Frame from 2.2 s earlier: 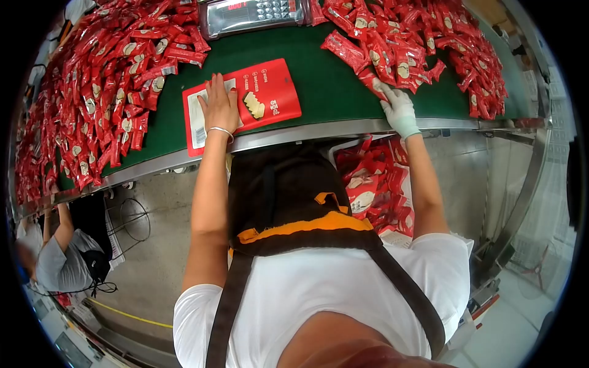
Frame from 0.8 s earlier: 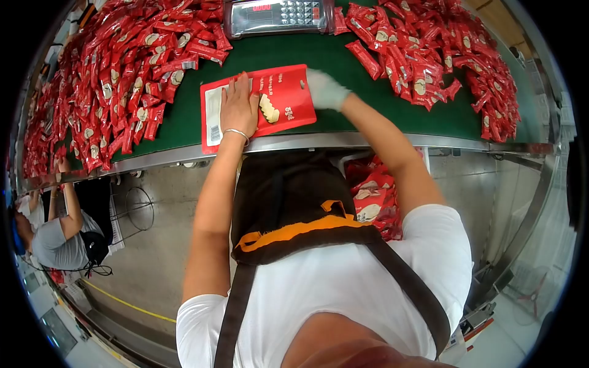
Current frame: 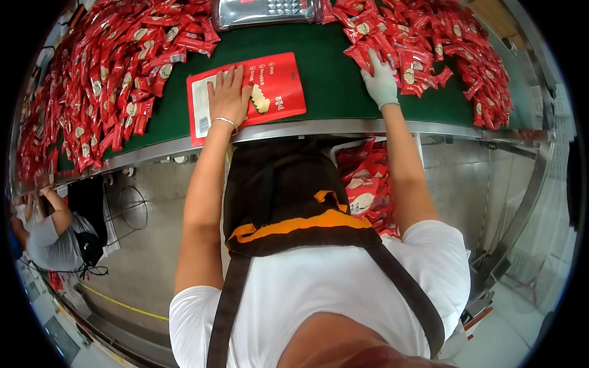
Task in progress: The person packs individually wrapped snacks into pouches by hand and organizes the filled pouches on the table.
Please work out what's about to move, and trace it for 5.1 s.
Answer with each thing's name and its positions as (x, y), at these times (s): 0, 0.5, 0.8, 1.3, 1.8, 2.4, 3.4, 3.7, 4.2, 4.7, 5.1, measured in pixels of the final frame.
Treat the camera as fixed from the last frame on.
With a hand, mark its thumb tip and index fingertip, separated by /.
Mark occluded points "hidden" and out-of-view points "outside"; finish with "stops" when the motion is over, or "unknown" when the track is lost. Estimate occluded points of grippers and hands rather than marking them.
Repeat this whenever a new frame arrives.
red snack pouch with white label: (247, 97) (245, 95) (243, 96) (246, 95) (243, 97) (237, 97) (223, 80) outside outside outside outside
red wrapped snack: hidden (348, 31) (348, 31) (348, 27) (336, 60) hidden hidden hidden hidden hidden hidden
left hand: (249, 83)/(239, 64) (244, 80)/(236, 63) (244, 83)/(237, 63) (245, 83)/(236, 64) (245, 82)/(235, 65) (255, 87)/(240, 64) (246, 36)/(240, 37) (232, 96)/(223, 85) (244, 108)/(233, 98) stops
right hand: (366, 67)/(371, 49) (365, 79)/(358, 56) (288, 86)/(276, 68) (335, 35)/(339, 32) (345, 69)/(346, 52) (271, 96)/(258, 85) (256, 69)/(250, 55) outside (304, 35)/(302, 44) (301, 34)/(301, 42) outside

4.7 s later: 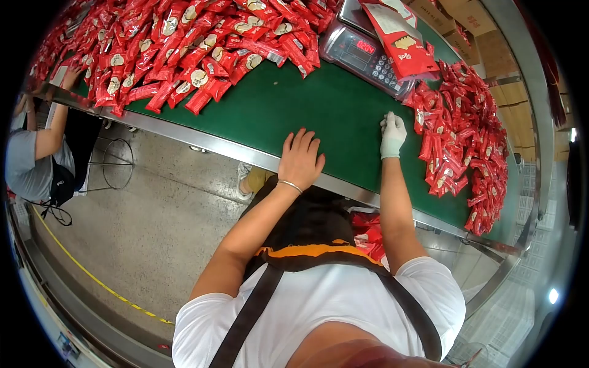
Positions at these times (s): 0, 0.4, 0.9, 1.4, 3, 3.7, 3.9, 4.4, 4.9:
red snack pouch with white label: (400, 40) (396, 36) (431, 282) (354, 245) hidden hidden hidden hidden hidden
left hand: (321, 153)/(316, 138) (321, 153)/(318, 139) (325, 153)/(323, 140) (317, 149)/(317, 135) (279, 139)/(280, 128) stops
right hand: (391, 110)/(384, 114) (419, 42)/(410, 43) (448, 287)/(448, 281) (350, 256)/(346, 258) unknown

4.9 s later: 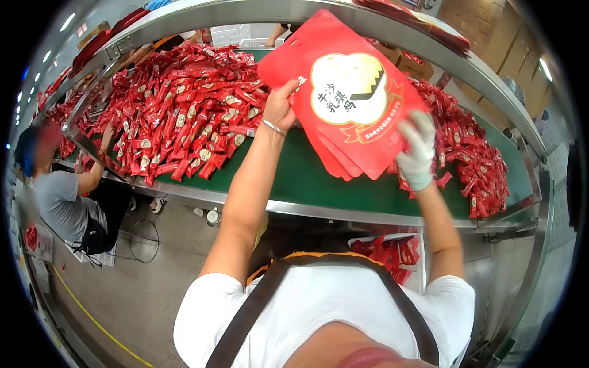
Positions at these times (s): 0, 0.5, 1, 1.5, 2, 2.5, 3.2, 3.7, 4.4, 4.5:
stack of empty red pouches: (342, 97) (326, 147) (307, 191) (296, 186) (305, 191) (306, 190) (282, 150) (303, 154) (304, 170) (304, 171)
left hand: (298, 79)/(303, 71) (285, 144)/(280, 129) (307, 196)/(299, 181) (313, 181)/(318, 181) (296, 194)/(298, 186) (278, 189)/(283, 171) (271, 160)/(270, 152) (254, 181)/(252, 165) (276, 181)/(261, 151) (276, 181)/(261, 151)
right hand: (397, 135)/(401, 119) (380, 168)/(377, 149) (343, 181)/(343, 174) (308, 199)/(324, 174) (344, 189)/(334, 184) (339, 194)/(336, 185) (331, 164)/(331, 160) (348, 156)/(348, 143) (338, 176)/(354, 148) (348, 174)/(354, 148)

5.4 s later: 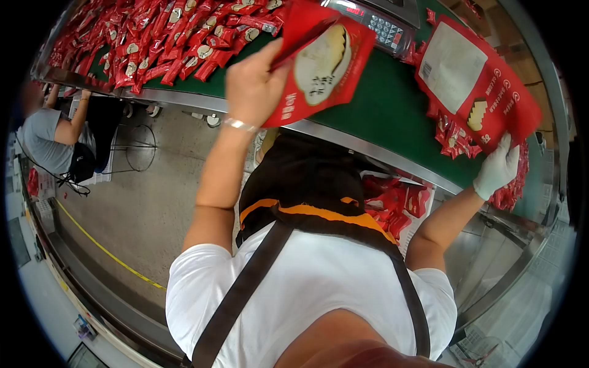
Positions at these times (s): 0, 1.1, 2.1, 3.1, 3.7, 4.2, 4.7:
stack of empty red pouches: (318, 64) (307, 96) (304, 94) (300, 98) (304, 96) (304, 95) (305, 72)
red snack pouch with white label: (473, 85) (431, 106) (419, 113) stops
left hand: (287, 60)/(281, 40) (247, 89)/(240, 84) (257, 86)/(269, 83) (330, 101)/(330, 74) (275, 84)/(272, 73) (268, 84)/(261, 70) (232, 81)/(241, 72)
right hand: (507, 132)/(511, 125) (452, 138)/(449, 139) (322, 88)/(325, 88) (354, 66)/(323, 71) (332, 73)/(321, 73) (324, 78)/(320, 78) (374, 80)/(371, 69)

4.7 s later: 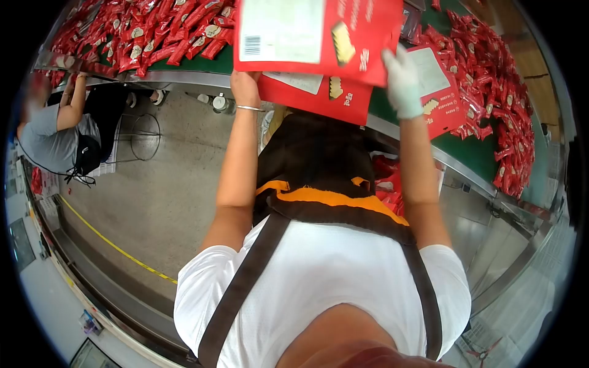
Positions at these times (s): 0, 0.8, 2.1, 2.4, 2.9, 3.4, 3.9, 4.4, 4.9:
stack of empty red pouches: (316, 46) (315, 73) (314, 79) stops
red snack pouch with white label: (435, 90) (425, 87) (318, 66) (319, 63) (322, 59) (326, 58) (318, 59) (314, 58) (328, 71)
red wrapped snack: hidden hidden (449, 87) (449, 87) (449, 87) (447, 80) (434, 83) (370, 73) hidden
left hand: (242, 55)/(250, 48) (299, 65)/(293, 43) (346, 99)/(352, 86) (349, 95)/(346, 88) (365, 74)/(352, 68) (354, 79)/(358, 56) (349, 72)/(341, 73) (346, 68)/(344, 67) (384, 82)/(377, 83)
right hand: (385, 53)/(381, 43) (450, 107)/(458, 112) (363, 88)/(373, 75) (369, 92)/(375, 81) (441, 85)/(450, 78) (437, 82)/(448, 72) (426, 90)/(437, 74) (386, 89)/(379, 66) (350, 91)/(343, 87)

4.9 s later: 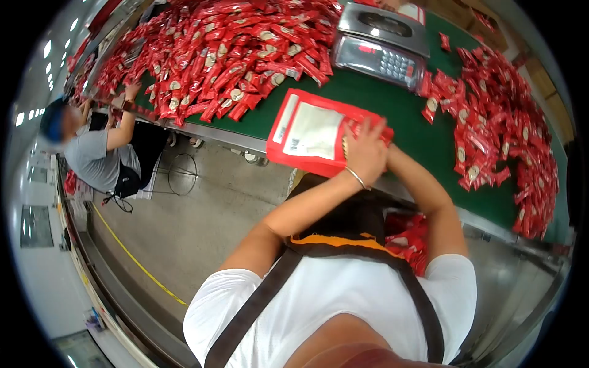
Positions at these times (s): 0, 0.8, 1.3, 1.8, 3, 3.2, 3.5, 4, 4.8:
red snack pouch with white label: (333, 135) (340, 133) (345, 133) (341, 133) (344, 135) (342, 133) (347, 133) (344, 134) (342, 133)
red wrapped snack: hidden hidden (462, 159) (462, 159) (463, 162) (408, 149) hidden hidden hidden
red wrapped snack: (431, 108) (431, 108) (431, 108) (431, 108) (431, 108) (431, 108) (431, 108) (437, 100) (419, 137)
left hand: (382, 143)/(377, 144) (339, 107)/(339, 96) (338, 112)/(331, 95) (342, 115)/(337, 98) (343, 115)/(335, 97) (340, 112)/(332, 97) (347, 119)/(340, 94) (347, 119)/(340, 97) (340, 110)/(334, 93)
right hand: (358, 152)/(353, 148) (348, 136)/(342, 133) (382, 137)/(381, 131) (355, 158)/(359, 146) (459, 175)/(466, 155) (416, 164)/(416, 142) (368, 140)/(364, 134) (432, 102)/(440, 88) (422, 150)/(427, 128)

